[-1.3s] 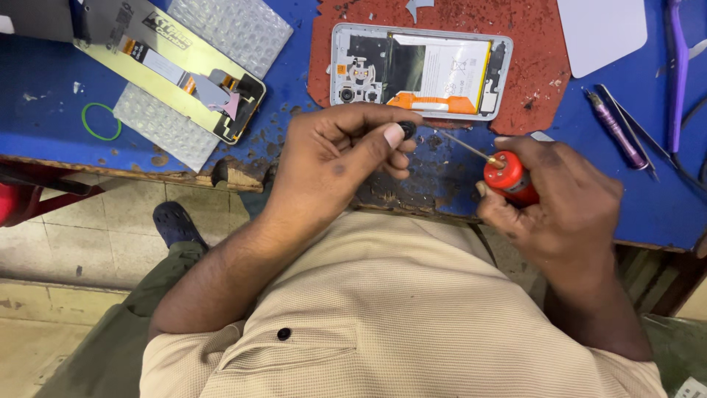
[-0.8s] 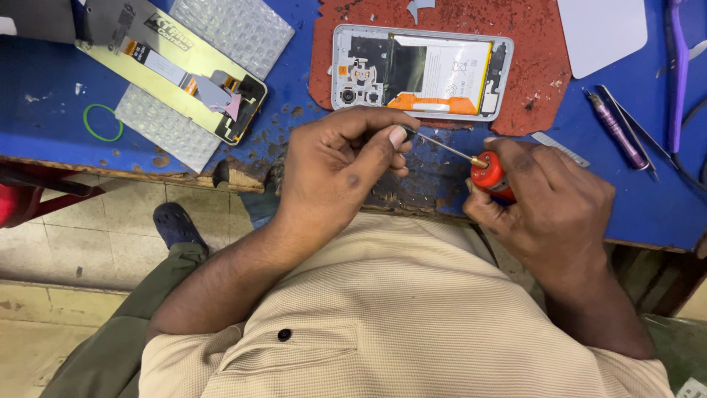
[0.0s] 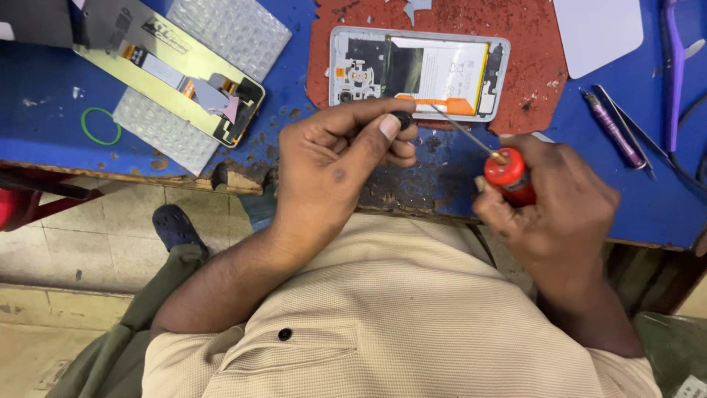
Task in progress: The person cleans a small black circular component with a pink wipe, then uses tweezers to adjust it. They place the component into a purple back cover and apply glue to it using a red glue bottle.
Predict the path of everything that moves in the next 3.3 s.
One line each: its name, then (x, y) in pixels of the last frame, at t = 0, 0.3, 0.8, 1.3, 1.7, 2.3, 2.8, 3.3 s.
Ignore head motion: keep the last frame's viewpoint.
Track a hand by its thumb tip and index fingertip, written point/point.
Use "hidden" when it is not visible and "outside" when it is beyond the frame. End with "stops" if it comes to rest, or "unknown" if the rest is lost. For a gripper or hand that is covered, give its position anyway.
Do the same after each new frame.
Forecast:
small black circular component: (401, 119) (398, 120) (395, 108) (382, 81) (323, 70) (429, 26) outside outside
red needle-tipped glue tool: (510, 176) (480, 179) (467, 181) (529, 168) (647, 156) (697, 132) (702, 129) outside
left hand: (390, 122)/(408, 105) (387, 119)/(405, 107) (385, 111)/(404, 96) (369, 94)/(388, 71) (301, 70)/(319, 56) outside outside (239, 182)/(252, 176)
right hand: (484, 179)/(511, 142) (453, 186)/(481, 143) (441, 183)/(467, 147) (500, 165)/(531, 138) (605, 162)/(653, 135) (630, 129)/(706, 99) (627, 134)/outside (487, 137)/(494, 74)

